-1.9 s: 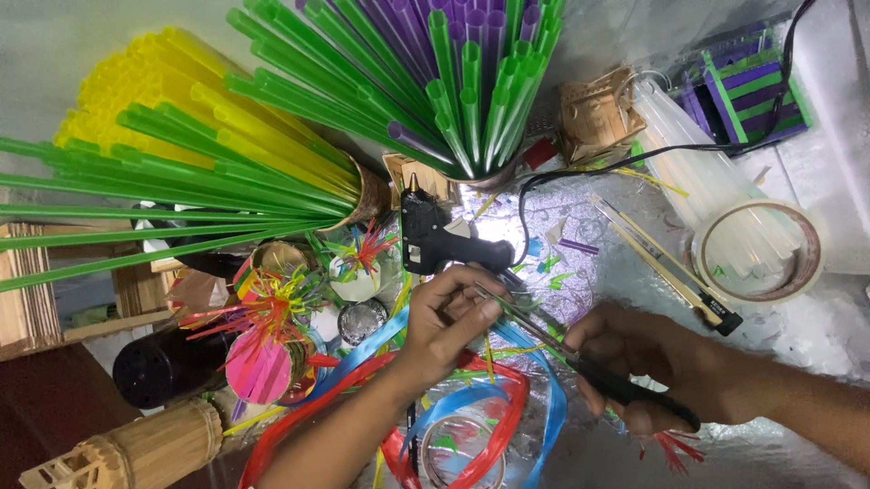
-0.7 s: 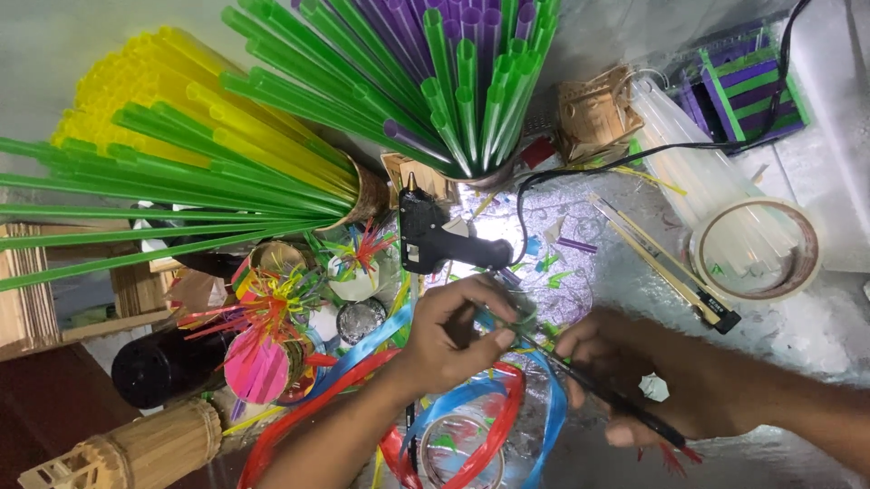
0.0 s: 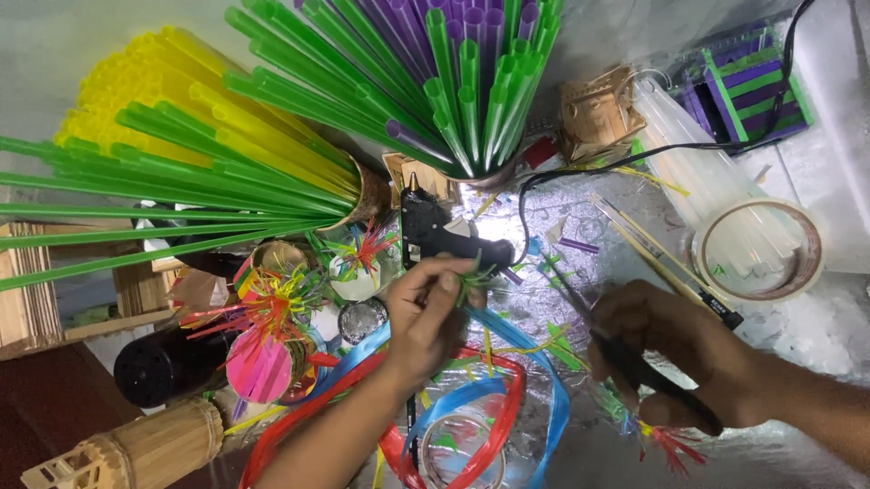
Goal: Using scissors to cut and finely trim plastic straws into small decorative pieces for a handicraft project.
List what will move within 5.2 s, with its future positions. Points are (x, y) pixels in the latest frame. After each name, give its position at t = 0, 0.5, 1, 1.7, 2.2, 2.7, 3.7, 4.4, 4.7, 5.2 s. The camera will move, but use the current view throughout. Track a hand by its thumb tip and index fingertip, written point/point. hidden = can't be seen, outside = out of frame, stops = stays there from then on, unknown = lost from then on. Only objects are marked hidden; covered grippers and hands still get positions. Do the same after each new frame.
black-handled scissors: (605, 338) (600, 341) (601, 352) (615, 348) (609, 355) (602, 363) (593, 365) stops
right hand: (640, 412)/(594, 331) (621, 413)/(589, 325) (643, 423)/(593, 349) (698, 391)/(604, 357) (692, 404)/(600, 364) (669, 426)/(595, 367) (643, 432)/(588, 358) (637, 435)/(585, 360) (634, 435)/(584, 360) (629, 433)/(584, 359)

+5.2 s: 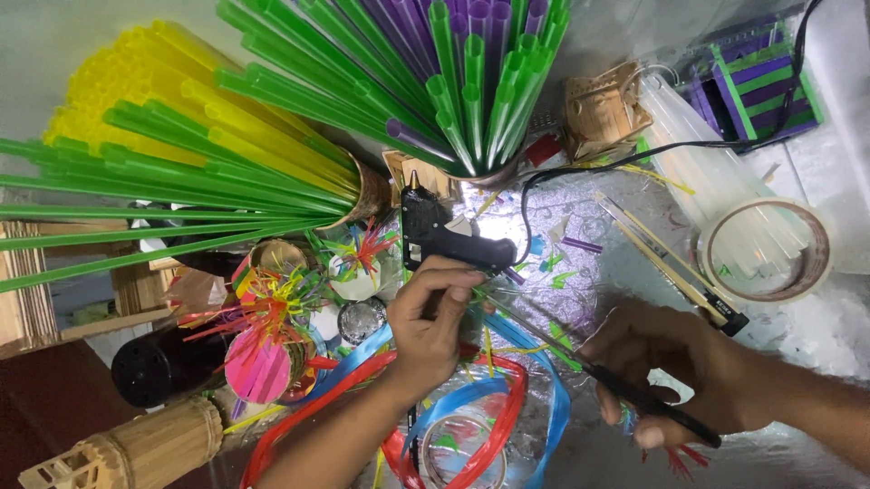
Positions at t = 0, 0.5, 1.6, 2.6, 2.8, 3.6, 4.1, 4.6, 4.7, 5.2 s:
black-handled scissors: (591, 367) (592, 368) (600, 359) (584, 259) (576, 251) (598, 240) (621, 233) (605, 260) (602, 262) (592, 274)
small fringed green straw piece: (478, 292) (480, 292) (478, 272) (523, 306) (526, 312) (537, 309) (527, 303) (513, 294) stops
left hand: (462, 285)/(479, 280) (466, 285)/(480, 278) (459, 276)/(457, 280) (515, 317)/(504, 317) (526, 329)/(514, 322) (532, 329)/(521, 319) (516, 316)/(505, 313) (506, 312)/(494, 311) (502, 307)/(495, 309) (498, 305)/(487, 309)
right hand: (634, 437)/(587, 361) (630, 436)/(586, 361) (636, 433)/(592, 349) (543, 314)/(556, 282) (538, 308)/(556, 283) (557, 301)/(567, 265) (564, 287)/(583, 254) (563, 324)/(570, 283) (561, 322)/(569, 279) (558, 339)/(567, 297)

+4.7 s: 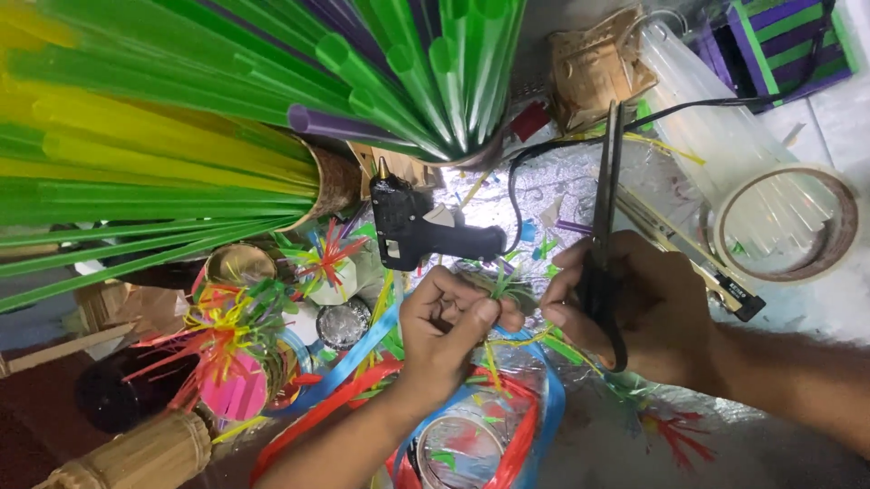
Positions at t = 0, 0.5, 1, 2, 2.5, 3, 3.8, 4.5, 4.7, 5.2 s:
black-handled scissors: (600, 247) (589, 262) (613, 366) (599, 384) (592, 378) (593, 375) (591, 372) stops
small fringed green straw piece: (499, 287) (497, 284) (463, 278) (450, 294) (452, 295) (455, 294) (450, 295) (453, 294) stops
left hand: (490, 304)/(482, 306) (485, 302)/(474, 308) (459, 300)/(449, 296) (423, 295)/(430, 297) (426, 295)/(434, 298) stops
right hand: (555, 316)/(563, 268) (553, 335)/(561, 288) (626, 441)/(604, 387) (630, 472)/(575, 419) (625, 460)/(572, 411) (620, 455)/(571, 403) (625, 450)/(573, 393) (615, 450)/(573, 397) (617, 453)/(572, 394) (612, 446)/(571, 396)

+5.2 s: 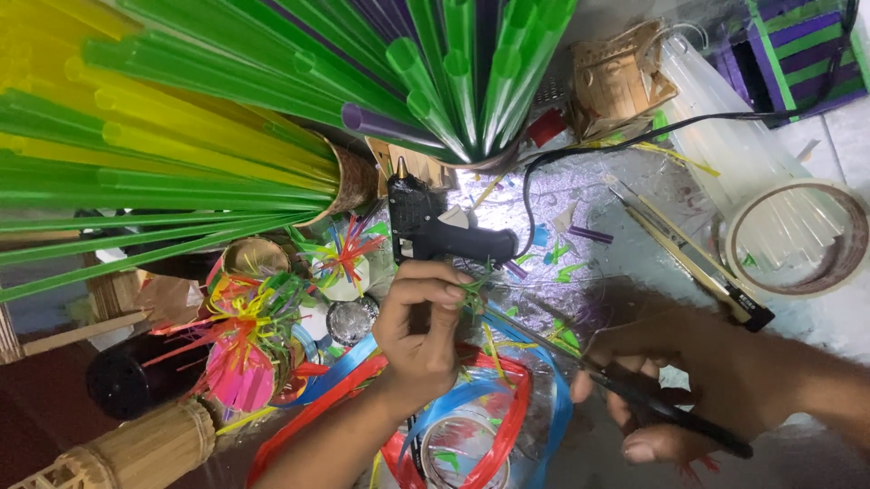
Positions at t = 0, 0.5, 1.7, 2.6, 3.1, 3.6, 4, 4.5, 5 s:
black-handled scissors: (598, 372) (596, 372) (596, 372) (585, 361) (575, 357) stops
left hand: (445, 294)/(453, 299) (447, 294)/(456, 300) (450, 295)/(458, 301) (454, 294)/(454, 281) (455, 283)/(460, 266) (468, 294)/(472, 262) (464, 285)/(462, 267) stops
right hand: (622, 450)/(580, 400) (621, 451)/(580, 398) (621, 448)/(577, 399) (604, 425)/(563, 381) (589, 419)/(553, 379) stops

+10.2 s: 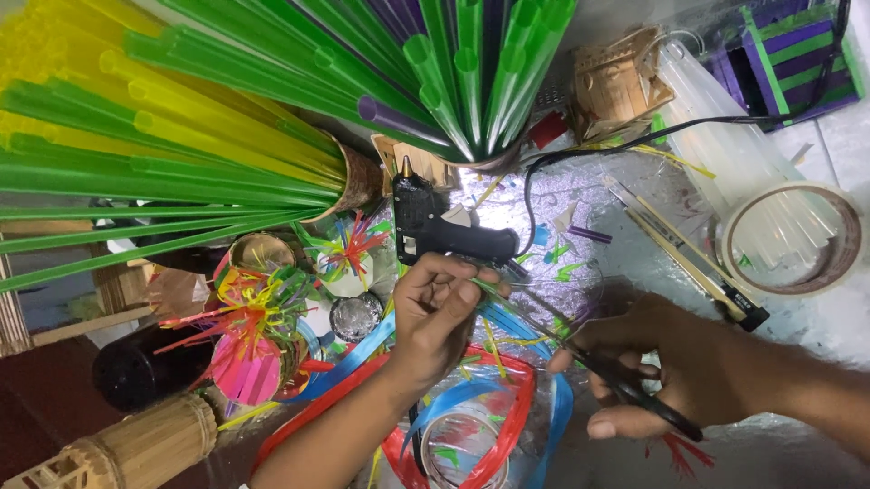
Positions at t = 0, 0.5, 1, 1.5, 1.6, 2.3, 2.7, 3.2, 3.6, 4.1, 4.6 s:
left hand: (475, 291)/(473, 278) (467, 285)/(472, 274) (469, 286)/(471, 273) (478, 294)/(480, 281) (478, 294)/(480, 281) (481, 293)/(480, 281) (482, 294)/(481, 271) (486, 293)/(479, 253) (490, 295)/(484, 262) stops

